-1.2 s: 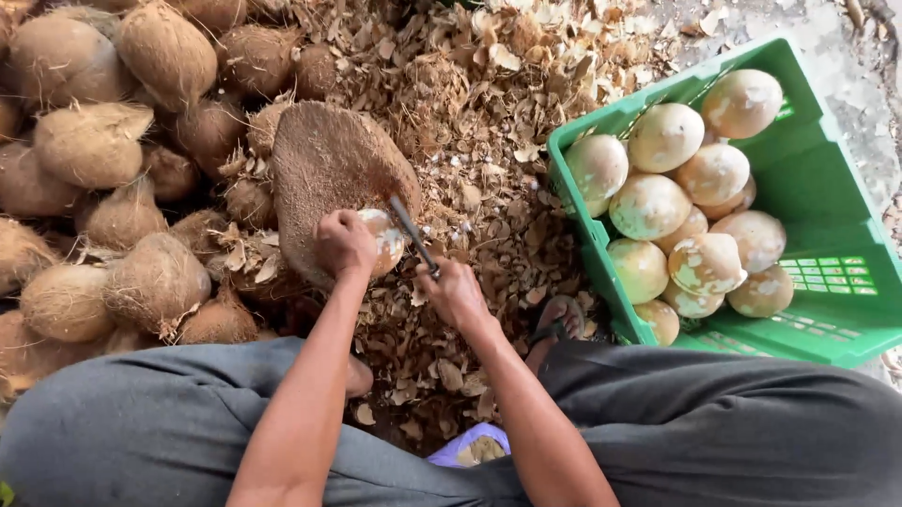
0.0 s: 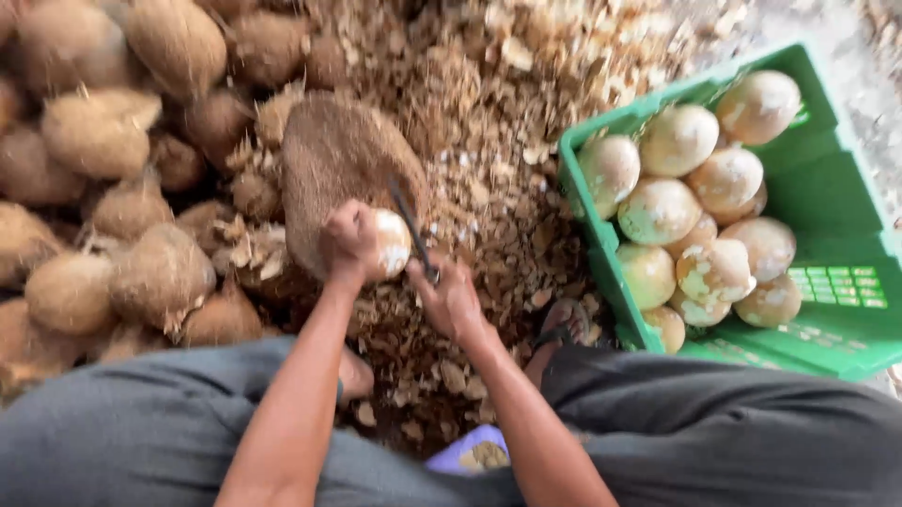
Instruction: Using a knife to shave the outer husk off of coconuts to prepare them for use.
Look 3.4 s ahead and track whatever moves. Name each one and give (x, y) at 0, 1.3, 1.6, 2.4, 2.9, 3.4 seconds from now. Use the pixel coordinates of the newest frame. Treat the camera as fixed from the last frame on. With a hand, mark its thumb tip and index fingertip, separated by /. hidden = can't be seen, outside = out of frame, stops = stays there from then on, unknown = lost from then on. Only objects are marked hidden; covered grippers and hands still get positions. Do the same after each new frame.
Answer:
long dark knife: (416, 239) (426, 240) (417, 255) (451, 278) (442, 279) (439, 271)
left hand: (363, 207)/(366, 225) (353, 211)/(355, 226) (355, 219)/(358, 233) (360, 229)/(375, 213) (368, 219)/(375, 205) (375, 204)/(364, 216)
right hand: (410, 269)/(416, 277) (424, 270)/(426, 284) (418, 294)/(426, 299) (427, 239)/(428, 268) (424, 231)/(424, 264) (411, 251)/(421, 282)

